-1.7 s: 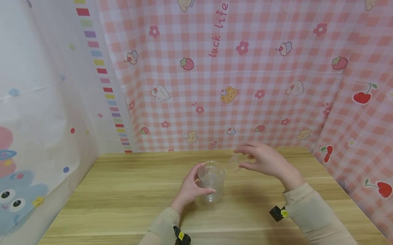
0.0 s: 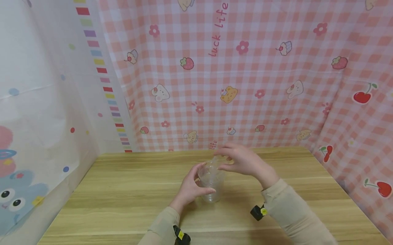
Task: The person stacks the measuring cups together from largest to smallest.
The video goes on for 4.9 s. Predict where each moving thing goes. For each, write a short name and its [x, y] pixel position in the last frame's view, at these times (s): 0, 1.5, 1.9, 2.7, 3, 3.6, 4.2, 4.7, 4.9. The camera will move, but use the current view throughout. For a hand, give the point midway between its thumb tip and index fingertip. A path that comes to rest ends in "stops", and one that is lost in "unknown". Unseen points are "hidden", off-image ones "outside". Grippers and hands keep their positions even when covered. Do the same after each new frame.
small clear plastic measuring cup: [217, 164] [211, 173] [210, 174] [210, 175] stops
right hand: [214, 160] [207, 170] [206, 171] [205, 174] stops

